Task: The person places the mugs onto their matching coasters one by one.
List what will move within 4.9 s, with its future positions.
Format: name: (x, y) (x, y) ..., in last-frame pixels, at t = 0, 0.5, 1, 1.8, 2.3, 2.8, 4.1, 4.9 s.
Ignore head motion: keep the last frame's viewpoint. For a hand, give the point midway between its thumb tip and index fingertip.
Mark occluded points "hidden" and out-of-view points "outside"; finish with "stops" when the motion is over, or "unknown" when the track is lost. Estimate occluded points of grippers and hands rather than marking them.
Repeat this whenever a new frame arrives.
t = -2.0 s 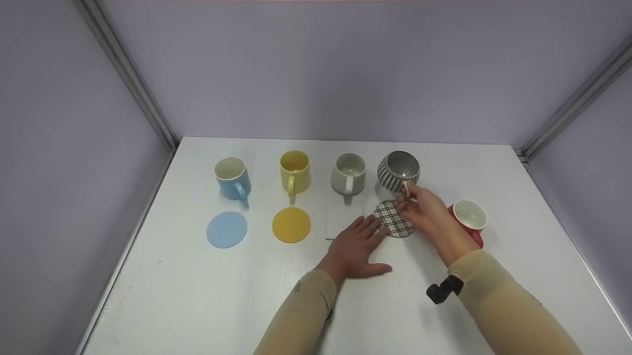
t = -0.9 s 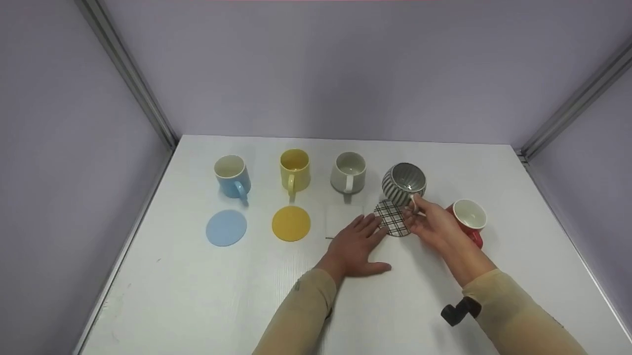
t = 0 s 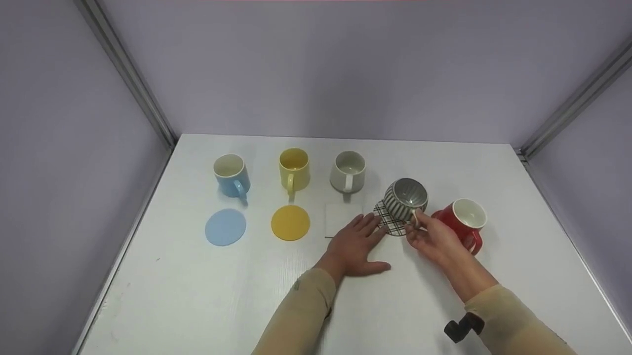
right hand: (414, 210) (413, 213) (412, 216) (409, 219) stops

